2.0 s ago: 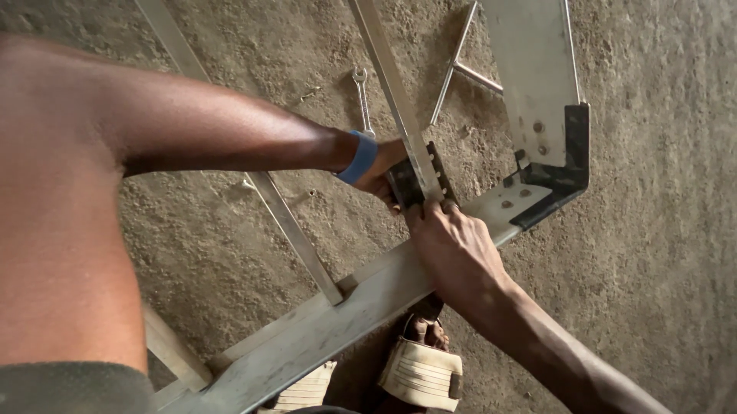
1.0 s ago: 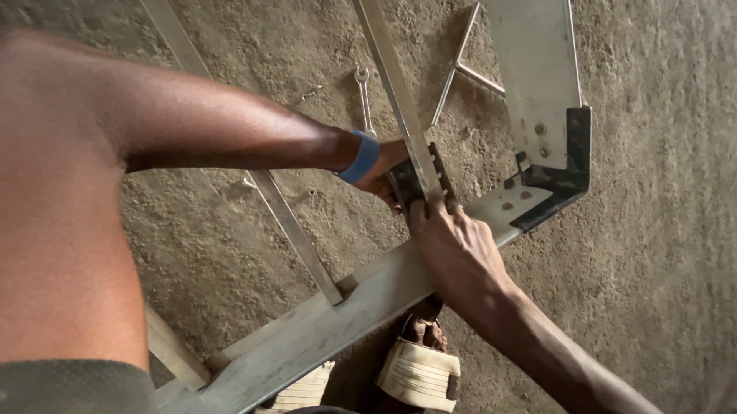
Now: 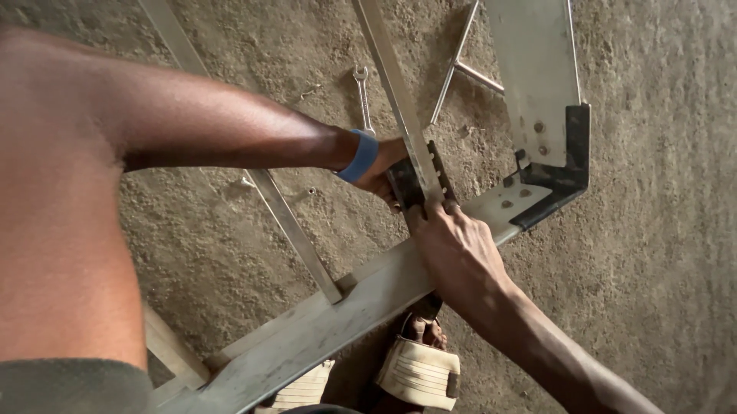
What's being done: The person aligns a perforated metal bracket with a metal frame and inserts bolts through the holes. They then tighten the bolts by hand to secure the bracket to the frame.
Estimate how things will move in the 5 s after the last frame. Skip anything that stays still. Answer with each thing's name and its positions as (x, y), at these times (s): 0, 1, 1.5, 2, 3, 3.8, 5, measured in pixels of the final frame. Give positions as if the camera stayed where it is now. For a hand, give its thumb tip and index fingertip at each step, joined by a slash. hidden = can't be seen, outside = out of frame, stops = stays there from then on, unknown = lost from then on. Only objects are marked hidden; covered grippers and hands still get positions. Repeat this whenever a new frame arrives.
black perforated metal bracket: (419, 183) (423, 194) (420, 193) (416, 185) (418, 175) (431, 198) (480, 205)
small brass-colored bolt: hidden (424, 228) (424, 228) (421, 223) hidden (441, 206) (441, 206)
left hand: (433, 151)/(431, 188) (438, 153)/(435, 184) (433, 144)/(427, 181) (430, 145)/(432, 182) (402, 171)/(401, 195) (431, 127)/(421, 153) (334, 146)/(339, 134)
right hand: (436, 237)/(420, 210) (496, 220)/(495, 209) (489, 219)/(486, 206) (432, 226)/(430, 223) (430, 233)/(416, 219) (445, 234)/(448, 211) (565, 182)/(573, 158)

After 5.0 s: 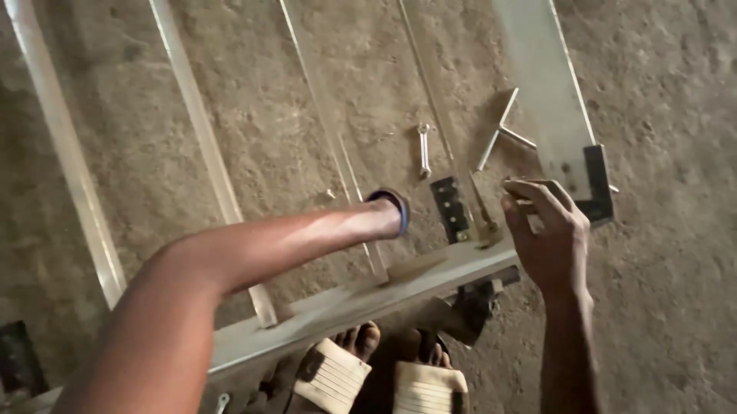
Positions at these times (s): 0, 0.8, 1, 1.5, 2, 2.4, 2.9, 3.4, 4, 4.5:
black perforated metal bracket: (462, 207) (462, 207) (462, 207) (462, 207) (462, 207) (462, 207) (456, 207) (441, 209) (416, 219) (419, 218)
small metal bolt: hidden (510, 199) (519, 197) (519, 225) (495, 214) hidden hidden hidden (490, 190) (487, 191)
small silver fastener: (330, 193) (330, 193) (330, 193) (330, 193) (326, 174) (320, 152) hidden hidden hidden hidden
left hand: (391, 215)/(396, 209) (502, 214)/(509, 185) (512, 203)/(508, 180) (313, 188)/(301, 185) (320, 205)/(318, 191) (328, 148)/(321, 149) (429, 209)/(425, 213) (429, 220)/(436, 224) (409, 200)/(415, 207) (410, 198)/(418, 207)
right hand: (517, 194)/(517, 178) (518, 203)/(506, 196) (536, 201)/(530, 193) (523, 210)/(519, 199) (500, 196)/(505, 189) (463, 160)/(463, 161) (469, 167)/(466, 163) (462, 165)/(463, 164) (493, 189)/(489, 189) (488, 195)/(485, 190)

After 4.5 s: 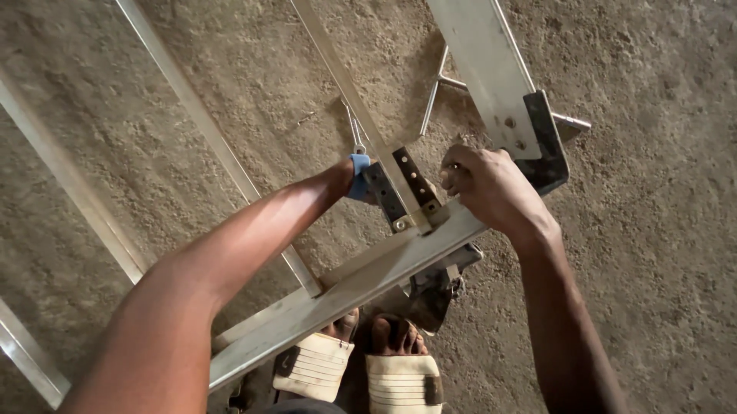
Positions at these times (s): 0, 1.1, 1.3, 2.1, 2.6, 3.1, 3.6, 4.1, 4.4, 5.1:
black perforated metal bracket: (400, 187) (400, 190) (400, 191) (400, 194) (401, 191) (402, 197) (402, 199) (401, 206) (399, 213) (398, 212)
small metal bolt: (450, 168) (446, 168) (446, 168) (448, 170) (448, 168) (448, 167) (452, 183) (452, 182) (452, 183) (449, 177)
left hand: (387, 165)/(398, 174) (387, 169)/(405, 176) (389, 173)/(406, 177) (384, 177)/(408, 184) (406, 207)/(423, 207) (401, 208)/(415, 214) (391, 205)/(399, 209) (373, 233)/(387, 222) (374, 233)/(389, 221) (388, 213)/(398, 219)
right hand: (452, 174)/(448, 168) (452, 174)/(446, 167) (449, 172)/(445, 167) (452, 174)/(446, 170) (447, 172)/(447, 167) (447, 169)/(445, 169) (462, 188)/(464, 192) (462, 190)/(463, 190) (462, 188)/(462, 189) (455, 180)/(458, 183)

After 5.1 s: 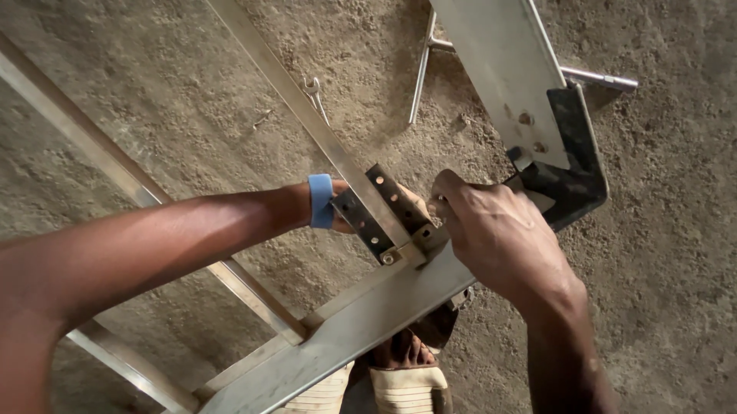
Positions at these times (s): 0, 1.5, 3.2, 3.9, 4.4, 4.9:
black perforated metal bracket: (379, 210) (377, 201) (393, 201) (393, 200) (391, 199) (380, 202)
small metal bolt: (438, 200) (439, 193) (430, 221) (429, 221) stops
left hand: (371, 195)/(383, 200) (359, 193)/(369, 192) (390, 185)/(404, 190) (387, 185)/(398, 188) (377, 193)/(396, 192) (386, 214)/(397, 213)
right hand: (446, 206)/(450, 207) (442, 195)/(446, 199) (444, 221)/(436, 219) (441, 212)/(433, 216) (439, 216)/(434, 219) (435, 218)/(428, 219)

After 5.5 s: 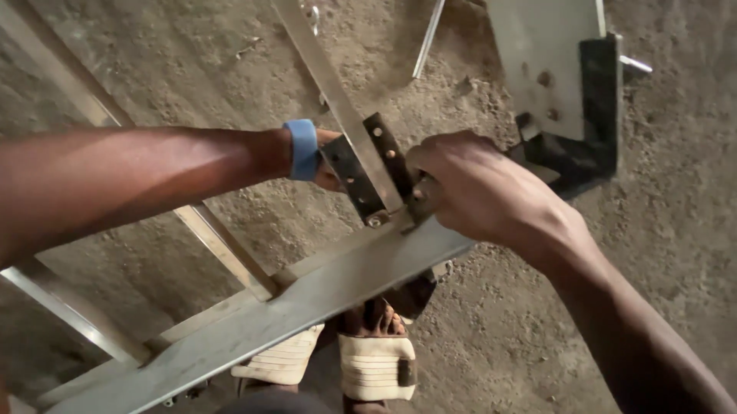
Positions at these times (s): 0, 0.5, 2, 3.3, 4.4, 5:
black perforated metal bracket: (365, 164) (373, 147) (342, 156) (356, 149) (358, 151) (367, 153)
small metal bolt: (419, 191) hidden hidden (430, 175) (437, 167) hidden
left hand: (362, 144)/(370, 151) (366, 124)/(381, 134) (345, 151)/(371, 161) (361, 129)/(375, 142) (364, 159)/(379, 168) (376, 143)/(388, 153)
right hand: (435, 196)/(417, 177) (451, 182)/(440, 170) (502, 253)/(500, 235) (424, 188)/(424, 181) (439, 177)/(446, 180) (560, 170)/(544, 175)

